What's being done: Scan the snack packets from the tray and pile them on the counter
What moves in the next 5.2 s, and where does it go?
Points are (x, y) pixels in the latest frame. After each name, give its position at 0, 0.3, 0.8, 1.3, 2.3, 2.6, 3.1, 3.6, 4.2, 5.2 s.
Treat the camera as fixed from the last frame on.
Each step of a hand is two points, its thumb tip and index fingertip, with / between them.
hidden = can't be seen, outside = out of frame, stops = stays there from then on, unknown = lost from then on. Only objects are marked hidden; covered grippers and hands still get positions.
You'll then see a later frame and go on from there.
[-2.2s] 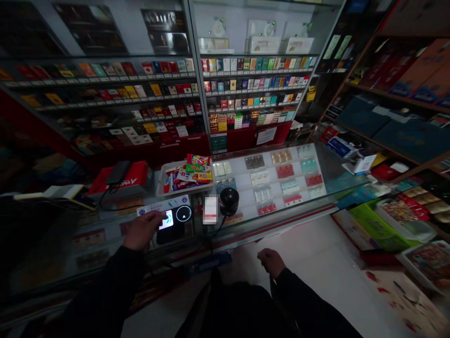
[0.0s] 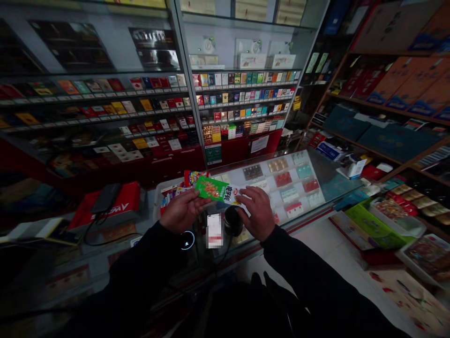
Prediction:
green snack packet: (216, 190) (218, 193) (235, 197) (230, 203) (234, 198) (239, 192) (245, 195) (247, 199) (247, 200) (274, 197)
left hand: (200, 193)/(198, 191) (203, 192)/(207, 192) (206, 197)/(204, 190) (214, 200)/(212, 198) (222, 191)/(220, 191) (229, 185)/(226, 188) (235, 189)/(233, 190) (238, 194)/(236, 195) (239, 193)/(236, 195) (227, 190)/(226, 189)
right hand: (241, 209)/(237, 199) (246, 204)/(241, 203) (245, 199)/(247, 201) (249, 202)/(252, 198) (258, 200)/(256, 197) (262, 196)/(260, 193) (265, 198)/(262, 196) (265, 203)/(263, 202) (266, 203)/(264, 202) (285, 202)/(286, 200)

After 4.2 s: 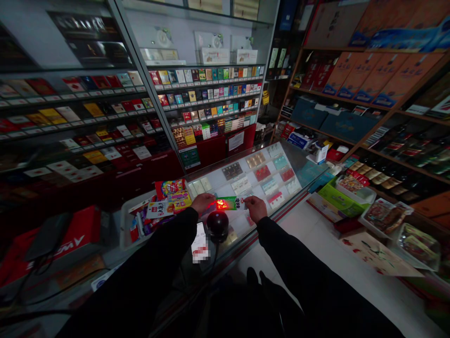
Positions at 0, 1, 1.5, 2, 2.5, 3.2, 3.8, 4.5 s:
green snack packet: (228, 204) (254, 194) (258, 198) stops
yellow and pink snack packet: (181, 202) (181, 202) (181, 202) (181, 202) (181, 202) (176, 204) (177, 200) (194, 198)
left hand: (218, 199)/(216, 200) (204, 198)/(203, 196) (170, 204)/(167, 200) (176, 206)/(170, 194) (173, 204)/(176, 201) (162, 201)/(166, 195) (169, 196)/(173, 191) (188, 192)/(186, 189)
right hand: (247, 203)/(245, 202) (265, 197)/(266, 195) (275, 201)/(275, 200) (271, 200)/(270, 200) (257, 201)/(256, 200) (224, 194)/(221, 193) (200, 200)/(196, 193) (209, 194)/(208, 193)

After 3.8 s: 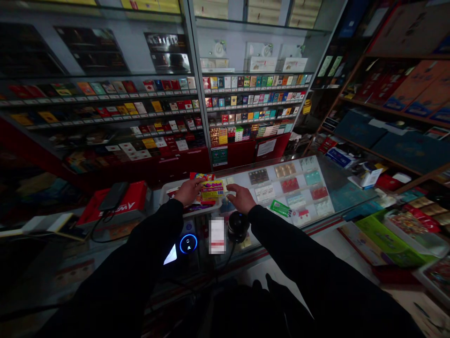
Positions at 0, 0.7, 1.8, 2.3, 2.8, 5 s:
yellow and pink snack packet: (214, 190) (228, 192) (239, 193) (241, 198) (241, 195) hidden
left hand: (203, 185)/(206, 182) (220, 186)/(218, 183) (228, 196)/(229, 192) (229, 195)/(230, 196) (231, 192)/(232, 193) (202, 196)/(200, 195)
right hand: (229, 196)/(226, 188) (237, 192)/(236, 191) (249, 199)/(243, 195) (252, 208)/(244, 199) (253, 206)/(245, 197) unknown

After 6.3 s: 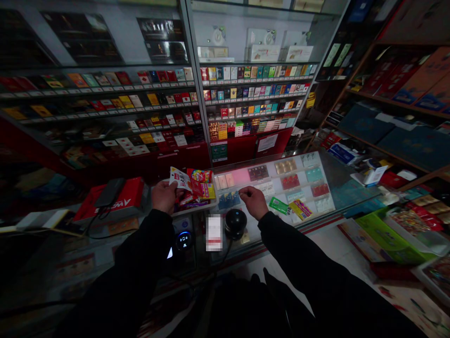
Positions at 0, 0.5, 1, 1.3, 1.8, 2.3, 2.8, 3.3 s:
red and white snack packet: (181, 183) (205, 181) (215, 190) (223, 186) (228, 184) (234, 182) (237, 186) (236, 191)
left hand: (177, 182)/(173, 184) (193, 183)/(187, 184) (198, 180)/(192, 182) (211, 191)/(205, 190) (218, 189)/(213, 187) (225, 187)/(223, 184) (224, 182)/(227, 187) (222, 184)/(226, 191)
right hand: (241, 194)/(239, 194) (227, 189)/(226, 182) (228, 187)/(227, 188) (235, 186)/(234, 186) (241, 190)/(241, 188) (247, 191)/(243, 187) (248, 193)/(244, 191) (245, 197)/(243, 196)

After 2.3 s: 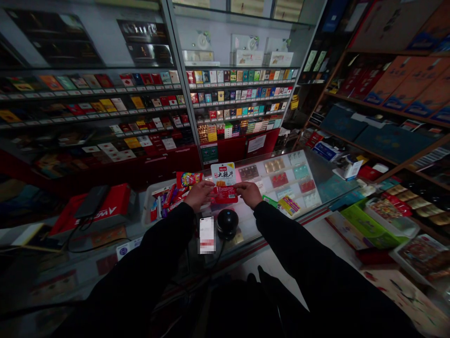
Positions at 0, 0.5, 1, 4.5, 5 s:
red and white snack packet: (224, 183) (227, 186) (227, 191) (300, 204) (300, 204)
left hand: (215, 189)/(213, 186) (214, 183)/(217, 188) (212, 185)/(217, 192) (197, 194)/(194, 194) (197, 190)/(194, 191)
right hand: (237, 191)/(233, 187) (239, 193)/(235, 191) (236, 197)/(233, 196) (311, 212)/(308, 216) (308, 204)/(307, 202)

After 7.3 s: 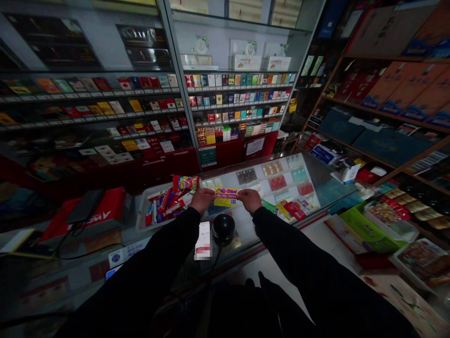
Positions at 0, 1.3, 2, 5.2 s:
yellow and pink snack packet: (226, 197) (223, 202) (228, 198) (303, 204)
left hand: (220, 196)/(214, 194) (213, 191)/(215, 198) (217, 188)/(221, 193) (182, 205)/(178, 202)
right hand: (237, 196)/(236, 196) (236, 206)/(229, 204) (240, 198)/(238, 198) (282, 218)/(282, 216)

